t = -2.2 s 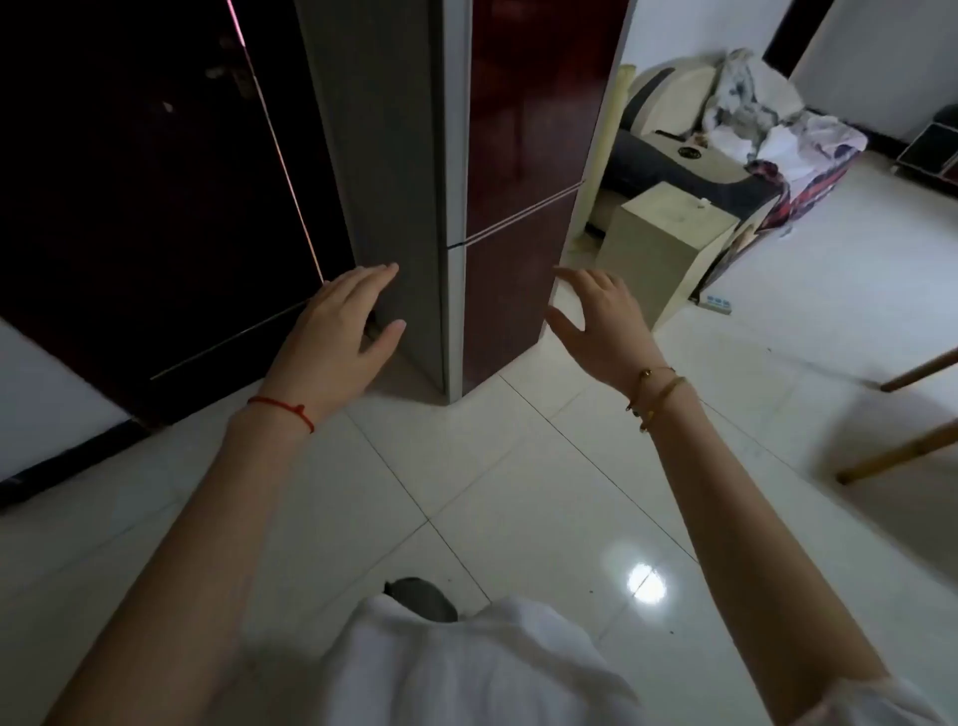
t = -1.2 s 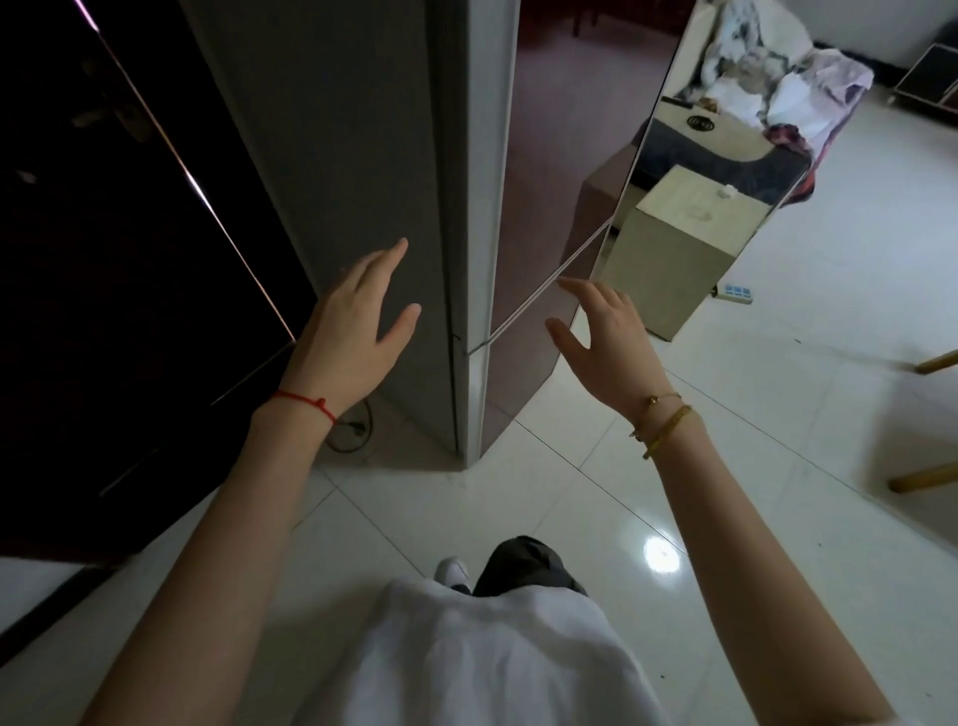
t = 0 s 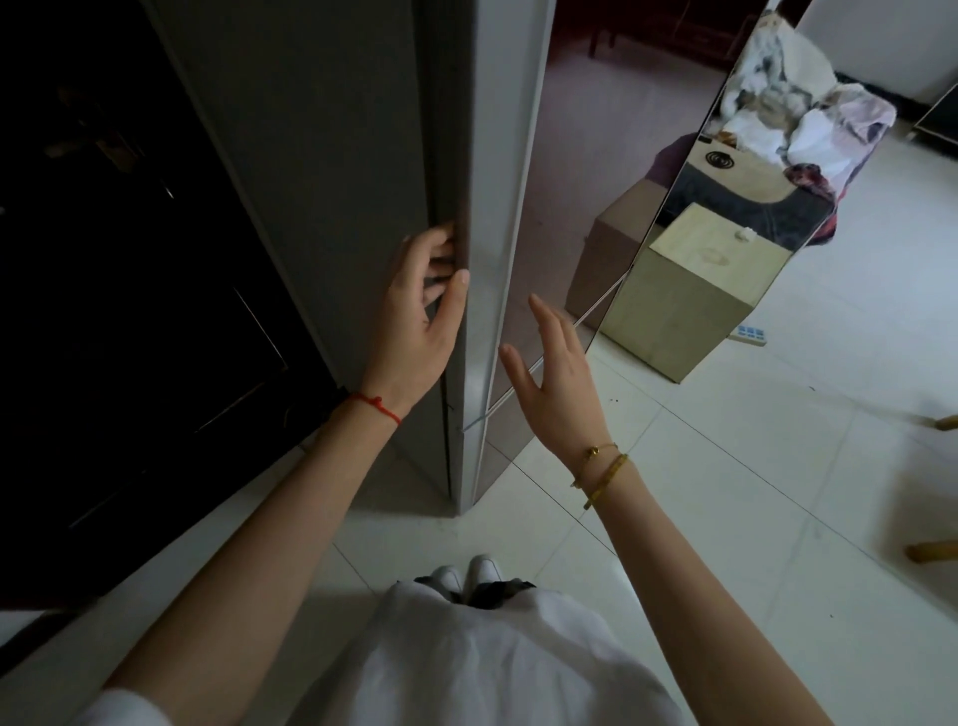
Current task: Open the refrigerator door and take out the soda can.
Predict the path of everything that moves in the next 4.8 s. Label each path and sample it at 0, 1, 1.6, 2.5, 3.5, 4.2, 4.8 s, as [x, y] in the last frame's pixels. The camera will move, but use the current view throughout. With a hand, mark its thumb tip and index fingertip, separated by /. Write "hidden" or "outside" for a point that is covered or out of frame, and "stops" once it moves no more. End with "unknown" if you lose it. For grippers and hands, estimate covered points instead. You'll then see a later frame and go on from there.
maroon upper refrigerator door: [599, 168] [669, 195] [831, 263] [861, 200] [802, 94] [737, 70] [711, 41]
left hand: [458, 274]/[448, 234] [562, 327]/[586, 284] [714, 354]/[751, 305] [945, 341]/outside outside outside outside
right hand: [501, 344]/[533, 295] [562, 358]/[615, 321] [745, 404]/[807, 383] outside outside outside outside

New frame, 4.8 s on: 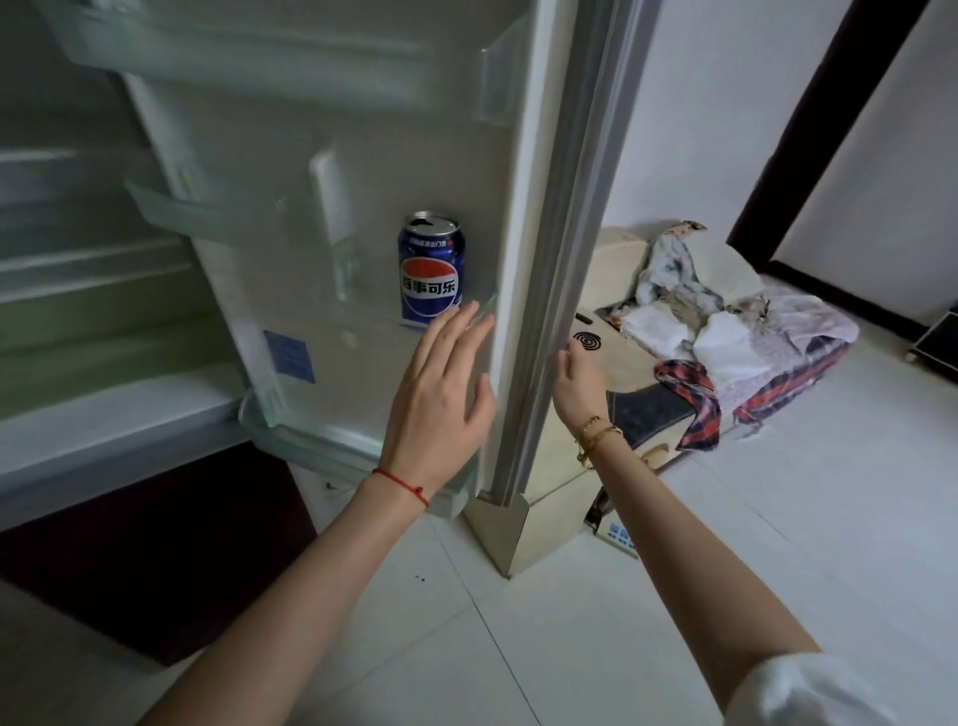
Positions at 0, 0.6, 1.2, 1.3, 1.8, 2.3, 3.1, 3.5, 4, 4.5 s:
maroon upper refrigerator door: [367, 232] [386, 203] [387, 193] [384, 192] [395, 207] [378, 266] outside outside outside outside
blue Pepsi can: [431, 271] [454, 254] [453, 231] [451, 227] [414, 305] [292, 469] outside outside outside outside
left hand: [484, 368]/[483, 312] [477, 267]/[411, 213] [479, 240]/[434, 206] [478, 237]/[431, 198] [451, 316]/[399, 263] [341, 484]/[271, 412] outside outside outside outside
right hand: [561, 352]/[550, 354] [567, 324]/[556, 317] [567, 326]/[554, 328] [568, 328]/[558, 332] [564, 364]/[550, 369] [516, 447]/[509, 445] [27, 720]/[87, 584] outside outside outside

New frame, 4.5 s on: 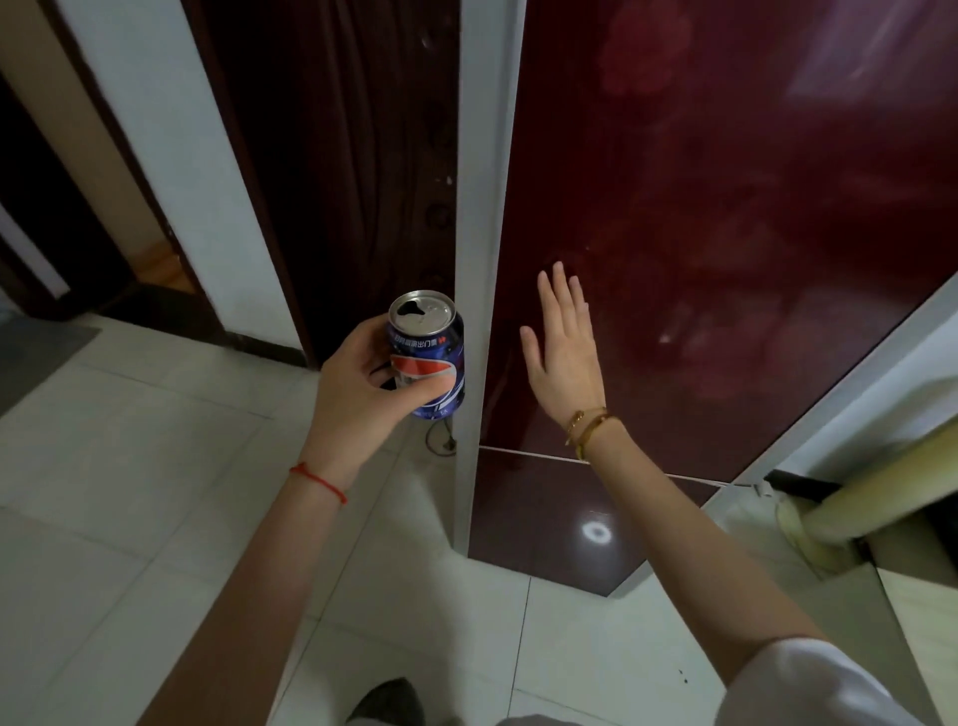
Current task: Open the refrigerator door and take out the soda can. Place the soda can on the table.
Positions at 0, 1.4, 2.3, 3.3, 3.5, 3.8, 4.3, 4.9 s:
maroon upper refrigerator door: [689, 217] [600, 255] [600, 255] hidden hidden hidden hidden hidden
blue Pepsi can: [427, 356] [558, 445] hidden hidden hidden hidden hidden hidden
left hand: [450, 382]/[413, 320] [540, 474]/[577, 418] unknown
right hand: [531, 326]/[550, 276] [586, 509]/[558, 491] unknown

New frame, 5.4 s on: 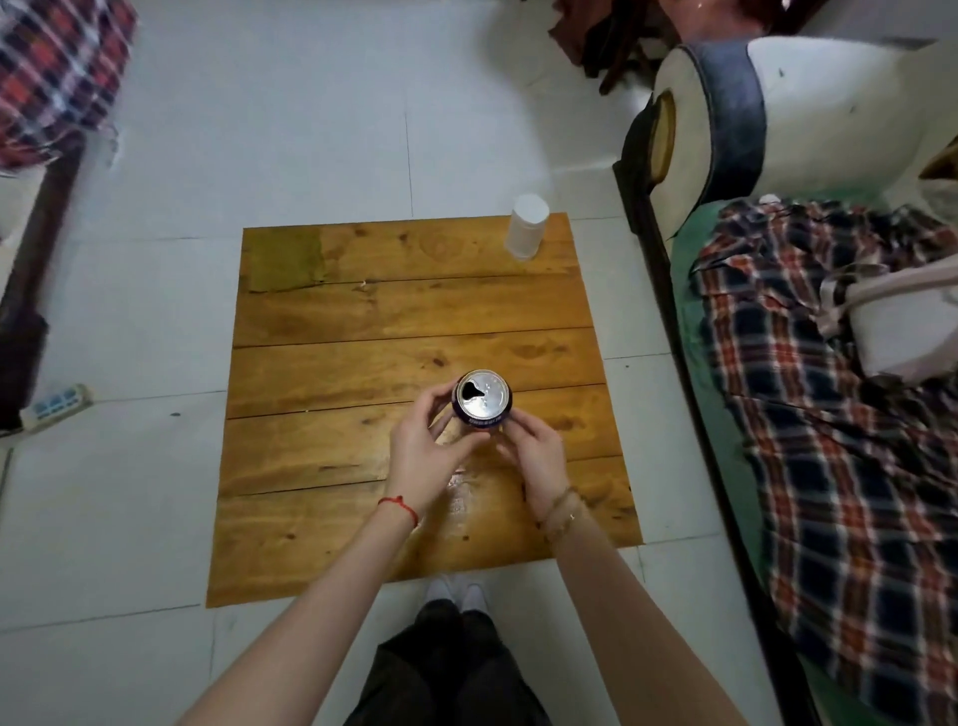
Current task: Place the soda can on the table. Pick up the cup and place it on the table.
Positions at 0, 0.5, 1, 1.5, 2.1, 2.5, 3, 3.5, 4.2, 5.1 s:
blue Pepsi can: [482, 404] [477, 421] [480, 427] stops
left hand: [487, 441]/[461, 391] [488, 443]/[464, 410] [488, 450]/[465, 417] [459, 456]/[439, 413] [396, 542]/[386, 489] [311, 680]/[296, 606] outside outside outside outside
right hand: [502, 425]/[499, 410] [496, 439]/[494, 424] [494, 443]/[492, 426] [509, 438]/[517, 413] [503, 504]/[501, 451] [471, 581]/[463, 513] outside/[136, 681] outside outside outside

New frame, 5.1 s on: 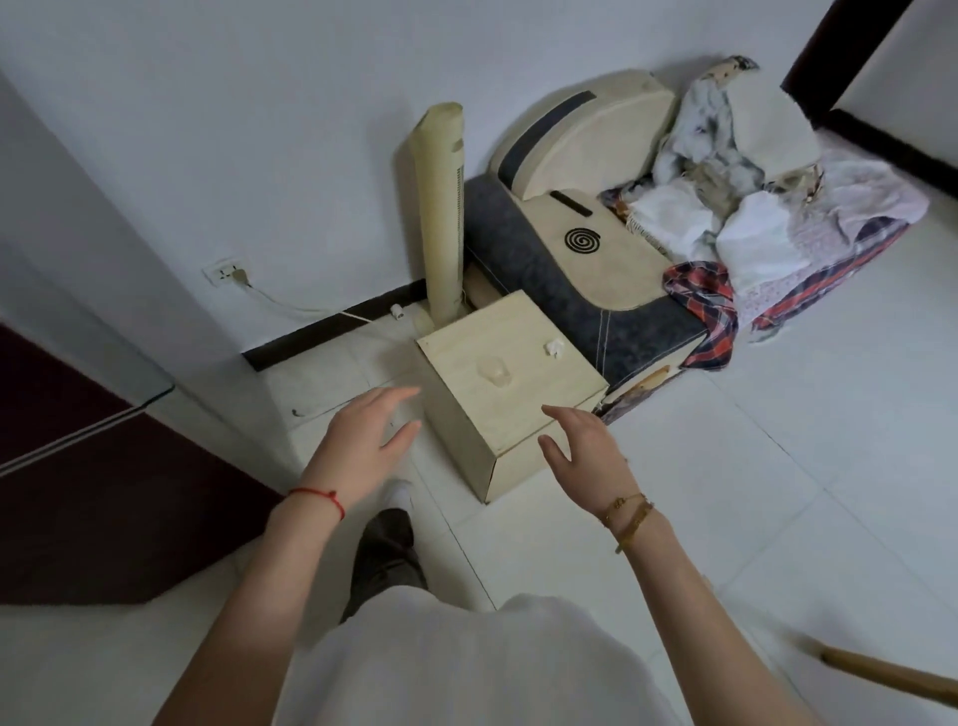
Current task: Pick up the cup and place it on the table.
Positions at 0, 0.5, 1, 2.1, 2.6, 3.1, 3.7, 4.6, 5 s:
clear plastic cup: [494, 370] [494, 370] [494, 370] [502, 373] [503, 341] [504, 324] [568, 406] outside outside
left hand: [416, 421]/[418, 387] [414, 257]/[429, 239] [442, 277]/[460, 260] [495, 380]/[505, 354] [503, 344]/[511, 322] [495, 323]/[506, 300] [553, 408]/[587, 385] outside outside
right hand: [542, 435]/[545, 408] [508, 329]/[524, 318] [525, 344]/[536, 339] [521, 387]/[517, 385] [518, 347]/[513, 354] [512, 337]/[506, 341] [573, 439]/[565, 432] outside outside

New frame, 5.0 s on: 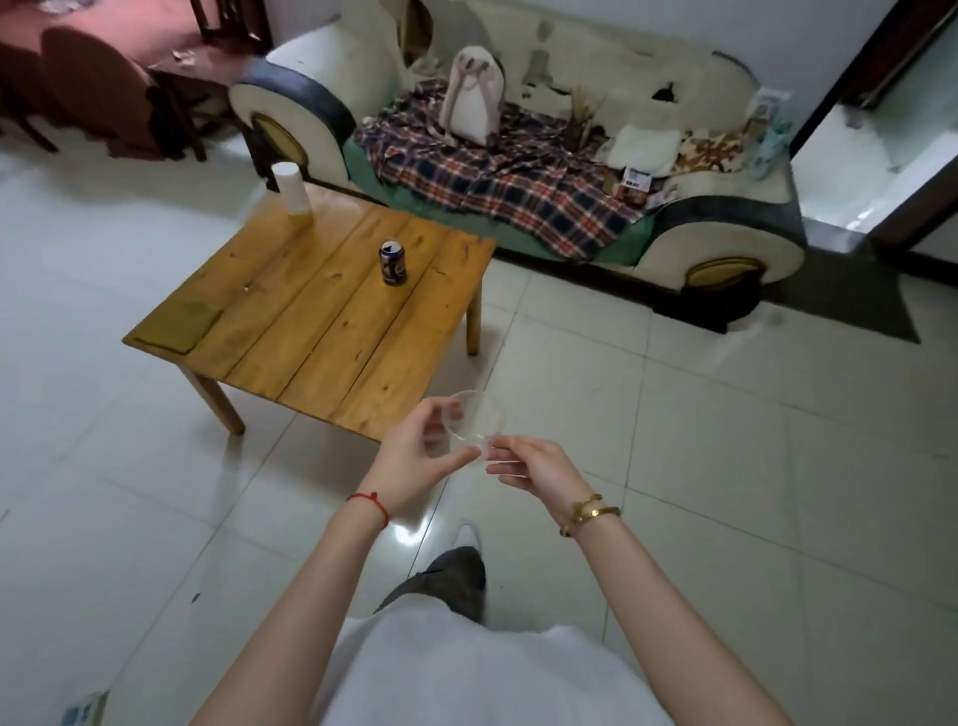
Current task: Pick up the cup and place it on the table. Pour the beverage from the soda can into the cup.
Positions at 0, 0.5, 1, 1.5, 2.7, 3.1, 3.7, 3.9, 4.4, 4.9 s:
blue Pepsi can: [392, 263] [392, 263] [392, 263] [392, 263] [393, 263] [393, 266] [364, 152] [359, 98] [333, 15] outside
clear plastic cup: [470, 422] [470, 275] [444, 207] [426, 189] [369, 251] [376, 263] [346, 166] [336, 127] [316, 68] [316, 58]
left hand: [479, 451]/[463, 406] [482, 278]/[466, 245] [467, 195]/[439, 179] [457, 162]/[416, 167] [387, 247]/[354, 251] [393, 261]/[362, 264] [370, 164]/[328, 159] [362, 127]/[319, 117] [345, 71]/[299, 55] [345, 54]/[297, 42]
right hand: [509, 443]/[486, 445] [502, 287]/[482, 292] [471, 209]/[458, 225] [445, 189]/[439, 206] [405, 255]/[398, 241] [394, 264]/[391, 251] [372, 138]/[355, 124] [369, 81]/[345, 63] [358, 10]/outside outside

